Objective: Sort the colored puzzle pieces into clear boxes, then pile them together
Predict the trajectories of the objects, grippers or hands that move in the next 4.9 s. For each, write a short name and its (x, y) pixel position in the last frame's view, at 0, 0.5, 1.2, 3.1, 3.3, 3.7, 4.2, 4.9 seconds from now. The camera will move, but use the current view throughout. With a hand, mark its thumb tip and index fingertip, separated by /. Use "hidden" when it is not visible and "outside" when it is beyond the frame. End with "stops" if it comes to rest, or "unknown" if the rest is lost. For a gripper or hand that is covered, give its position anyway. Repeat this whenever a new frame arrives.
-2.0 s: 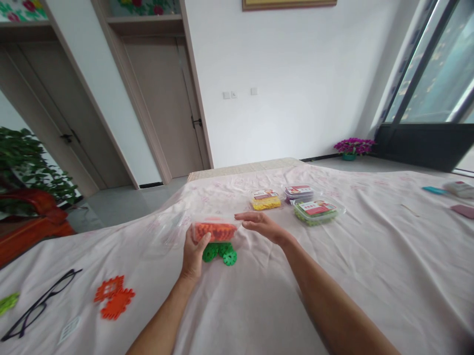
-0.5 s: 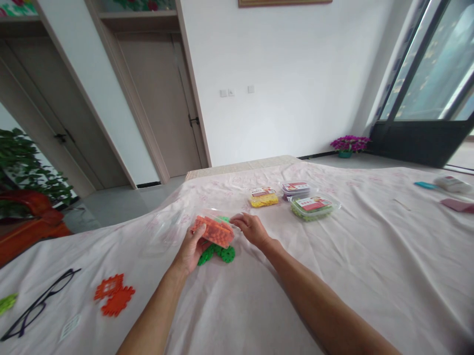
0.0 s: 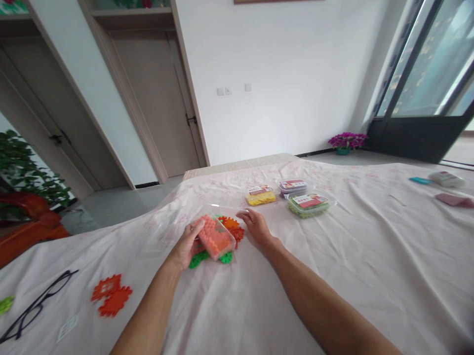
clear plastic box for orange pieces: (214, 235) (210, 224) (179, 217) (150, 224) stops
clear plastic box for yellow pieces: (261, 197) (261, 197) (261, 197) (264, 194) (256, 196) (246, 204) (235, 209) (230, 214)
clear labeled lid of yellow-piece box: (259, 189) (259, 189) (259, 189) (261, 188) (256, 188) (248, 195) (241, 205) (234, 211)
bunch of orange puzzle pieces: (221, 236) (228, 239) (229, 245) stops
bunch of yellow gear pieces: (261, 198) (261, 198) (261, 198) (267, 195) (251, 199) (242, 207) (235, 207) (231, 216)
left hand: (204, 221)/(205, 222) (204, 206)/(201, 204) (165, 203)/(176, 199) (132, 215)/(133, 220) (119, 209)/(113, 201) (215, 226)/(215, 217) (235, 218)/(216, 199) (233, 220)/(225, 203)
right hand: (239, 215)/(237, 216) (245, 211)/(242, 208) (250, 194)/(248, 187) (247, 197)/(245, 189) (255, 200)/(251, 195) (247, 206)/(244, 200) (246, 203)/(241, 200) (227, 211)/(235, 209)

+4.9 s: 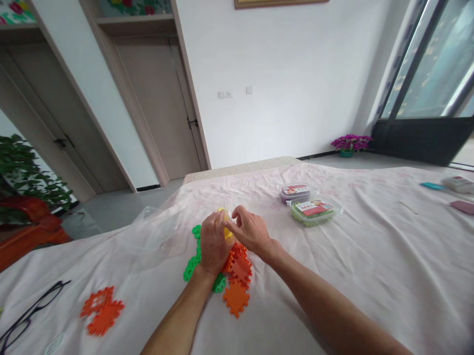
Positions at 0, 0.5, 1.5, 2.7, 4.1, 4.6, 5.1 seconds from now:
clear plastic box for yellow pieces: (227, 227) (225, 228) (225, 228) (226, 230) (136, 228) stops
clear labeled lid of yellow-piece box: (232, 221) (231, 224) (235, 224) (249, 214) (231, 224) (182, 212) (173, 215)
bunch of yellow gear pieces: (227, 230) (227, 228) (227, 227) (236, 233) (214, 245) stops
left hand: (231, 230)/(223, 211) (231, 235)/(227, 216) (231, 235)/(222, 216) (227, 241)/(231, 220) (157, 231)/(111, 222) (158, 234)/(116, 220) (155, 238)/(115, 227)
right hand: (225, 220)/(233, 218) (231, 217)/(234, 224) (240, 215)/(242, 225) (264, 216)/(263, 221) (241, 203)/(244, 212) (199, 193)/(203, 199) (191, 197)/(191, 204)

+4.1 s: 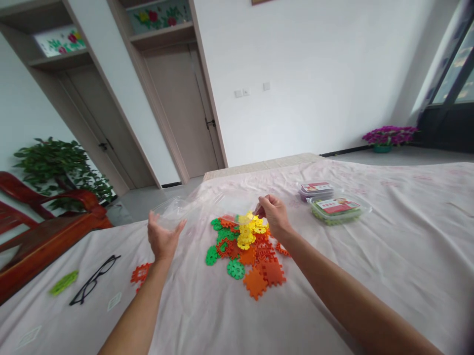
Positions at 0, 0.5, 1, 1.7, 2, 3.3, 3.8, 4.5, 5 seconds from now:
clear plastic box for yellow pieces: (172, 215) (172, 214) (171, 213) hidden hidden (146, 225) stops
clear labeled lid of yellow-piece box: (250, 217) (207, 204) (198, 208) (197, 212) (197, 211) (169, 219) (169, 219) hidden hidden
bunch of yellow gear pieces: (250, 229) (250, 229) (250, 229) (250, 229) (250, 229) (250, 229) (250, 229) (250, 229) (239, 236)
bunch of green gear pieces: (222, 247) (222, 247) (222, 247) (222, 247) (222, 247) (222, 247) (222, 247) (222, 247) (218, 257)
right hand: (260, 198)/(263, 206) (221, 188)/(225, 194) (214, 191)/(213, 198) (210, 206)/(211, 203) (210, 204)/(215, 194) (192, 211)/(198, 206) (237, 208)/(232, 205) (246, 238)/(241, 226) (257, 262)/(250, 230)

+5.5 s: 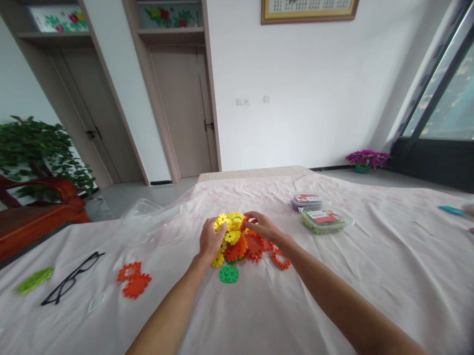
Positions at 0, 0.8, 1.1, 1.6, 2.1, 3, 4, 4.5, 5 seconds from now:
clear plastic box for lime pieces: (324, 222) (324, 222) (324, 222) (324, 222) (324, 222) (324, 219) (244, 217) (241, 214) (240, 215)
clear labeled lid of lime-piece box: (324, 216) (324, 216) (324, 216) (324, 216) (324, 216) (325, 214) (248, 214) (248, 211) (249, 217)
bunch of orange puzzle pieces: (248, 246) (259, 258) (255, 262) (248, 227) (252, 239) (261, 241) hidden hidden (254, 242)
bunch of yellow gear pieces: (229, 229) (233, 249) (238, 245) (238, 214) (232, 224) (235, 221) (220, 222) stops
bunch of green gear pieces: (229, 273) (229, 273) (230, 275) (236, 256) stops
bunch of lime green puzzle pieces: (324, 225) (324, 225) (324, 225) (324, 225) (324, 225) (312, 220) (240, 217) (240, 211) (238, 216)
left hand: (224, 224)/(221, 219) (224, 233)/(230, 228) (225, 283)/(226, 238) (236, 225)/(238, 214) (229, 272)/(220, 238) (260, 254)/(261, 228) unknown
right hand: (246, 223)/(244, 217) (252, 227)/(245, 213) (273, 277)/(259, 236) (247, 234)/(245, 222) (252, 216)/(243, 217) (307, 222)/(307, 222) (240, 235)/(243, 229) (244, 222)/(248, 229) (258, 217)/(262, 223)

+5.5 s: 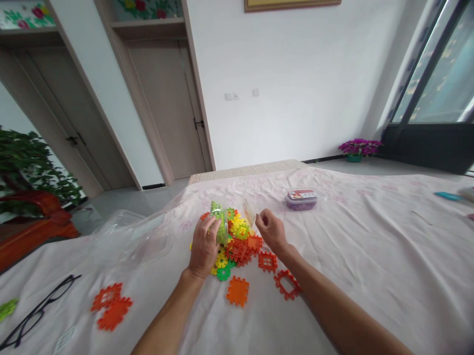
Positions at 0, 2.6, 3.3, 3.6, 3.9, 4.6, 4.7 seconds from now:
clear plastic box for lime pieces: (218, 223) hidden (197, 239) stops
clear plastic box for purple pieces: (301, 201) (289, 214) (252, 257) (248, 251) (246, 248) (249, 245) (250, 244)
clear labeled lid of purple-piece box: (301, 194) (289, 204) (251, 240) (248, 238) (245, 234) (250, 230) (253, 229)
bunch of purple puzzle pieces: (301, 203) (287, 218) (253, 259) (250, 256) (243, 254) (254, 249) (255, 246)
right hand: (258, 216)/(261, 223) (289, 217)/(288, 216) (285, 248)/(282, 248) (279, 233)/(273, 235) (249, 251)/(249, 247) (247, 224)/(263, 236) (250, 220)/(262, 234)

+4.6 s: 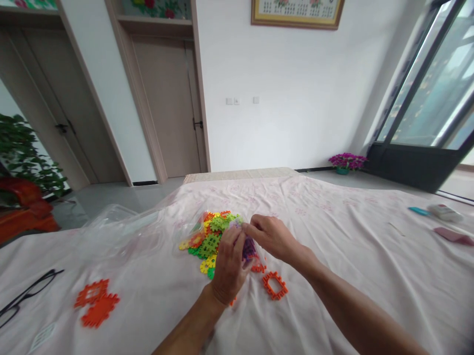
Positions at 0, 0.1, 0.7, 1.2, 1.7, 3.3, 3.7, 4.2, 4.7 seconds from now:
clear plastic box for lime pieces: (192, 237) (192, 237) (192, 237) (192, 237) (192, 237) (192, 237) (185, 223) (188, 234) (192, 253)
clear plastic box for purple pieces: (244, 245) (245, 244) (238, 235) (246, 228) (181, 208) (177, 217) (180, 217) (187, 227) (192, 241)
clear labeled lid of purple-piece box: (246, 230) (248, 229) (262, 226) (268, 215) (269, 206) (199, 208) (193, 214) (190, 221) (192, 233)
bunch of purple puzzle pieces: (248, 248) (248, 246) (239, 236) (264, 243) stops
left hand: (251, 254)/(244, 232) (251, 251)/(243, 226) (244, 246)/(237, 223) (239, 230)/(256, 225) (197, 217)/(164, 208) (193, 228)/(162, 222) (196, 231)/(165, 223) (171, 254)/(173, 245) (174, 266)/(174, 263)
right hand: (243, 224)/(256, 236) (245, 221)/(255, 235) (277, 214)/(281, 225) (280, 212)/(282, 220) (286, 203)/(282, 211) (215, 214)/(213, 209) (198, 233)/(199, 234) (206, 236)/(206, 234) (216, 258)/(214, 246)

